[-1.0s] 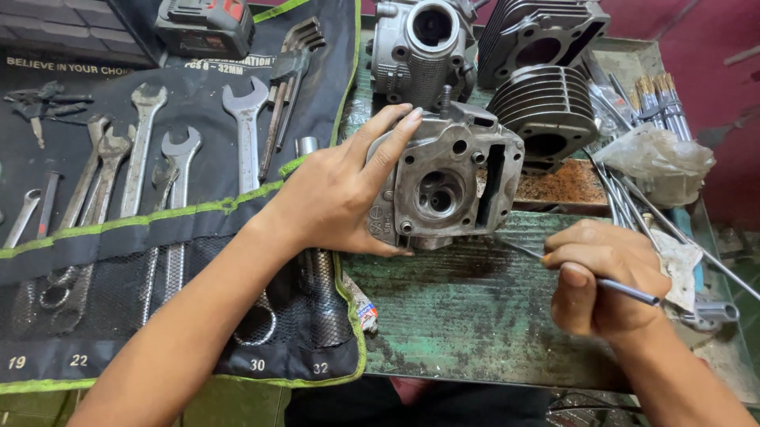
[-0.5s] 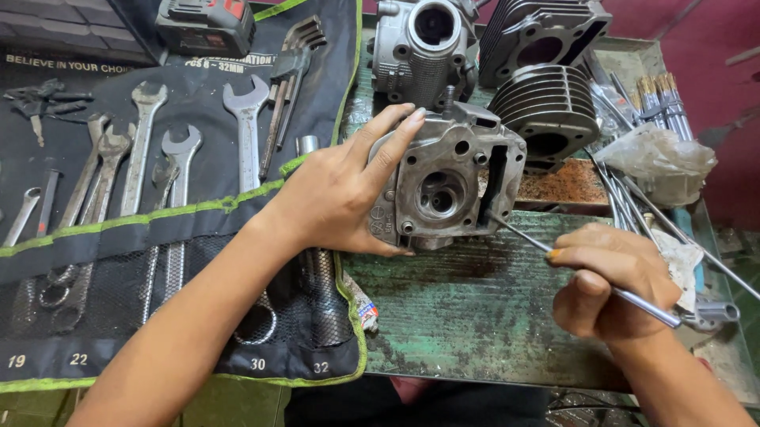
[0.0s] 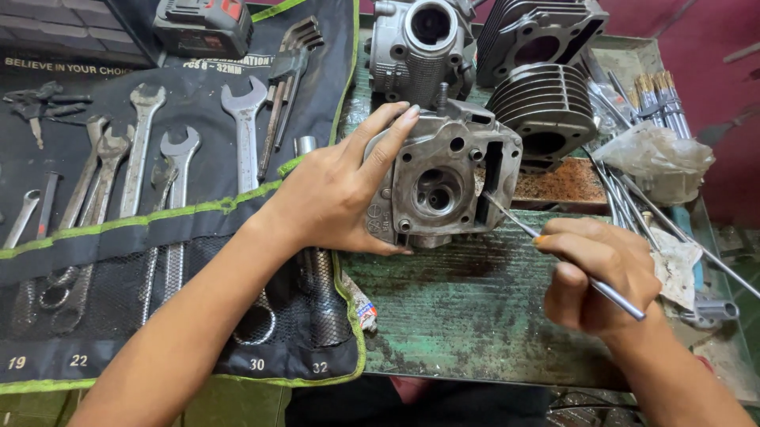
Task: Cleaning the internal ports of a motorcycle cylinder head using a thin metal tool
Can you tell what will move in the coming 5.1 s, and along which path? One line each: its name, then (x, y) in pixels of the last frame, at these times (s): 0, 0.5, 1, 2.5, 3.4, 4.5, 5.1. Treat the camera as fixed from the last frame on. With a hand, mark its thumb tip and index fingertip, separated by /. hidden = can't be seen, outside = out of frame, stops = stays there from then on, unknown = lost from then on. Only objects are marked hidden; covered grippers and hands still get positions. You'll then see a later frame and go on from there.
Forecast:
thin metal scraping tool: (564, 255) (587, 263) (566, 278) (592, 215) (581, 270) (566, 257) (560, 267)
right hand: (567, 268)/(552, 242) (587, 269)/(562, 247) (568, 294)/(549, 262) (589, 207)/(562, 209) (589, 284)/(567, 252) (568, 269)/(552, 241) (558, 275)/(539, 253)

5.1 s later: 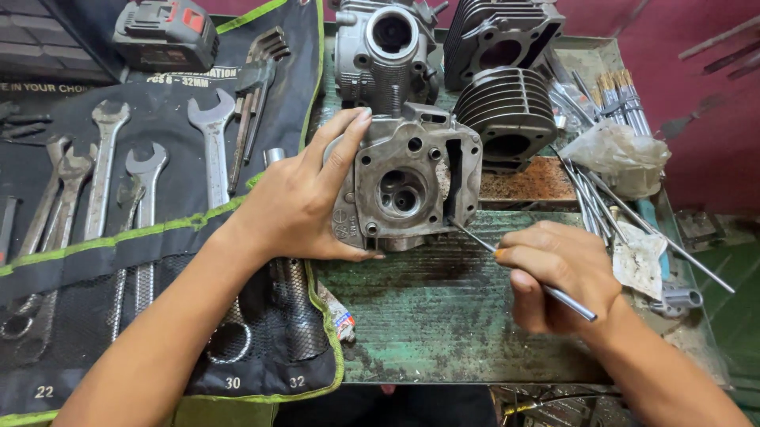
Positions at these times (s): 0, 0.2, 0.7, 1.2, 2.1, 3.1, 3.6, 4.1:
thin metal scraping tool: (522, 269) (509, 256) (512, 268) (503, 262) (512, 253) (509, 261) (512, 251) (520, 249)
right hand: (519, 278)/(503, 256) (503, 266)/(493, 245) (503, 276)/(492, 254) (494, 269)/(484, 254) (505, 258)/(494, 242) (504, 266)/(491, 251) (506, 256)/(491, 242) (517, 246)/(501, 239)

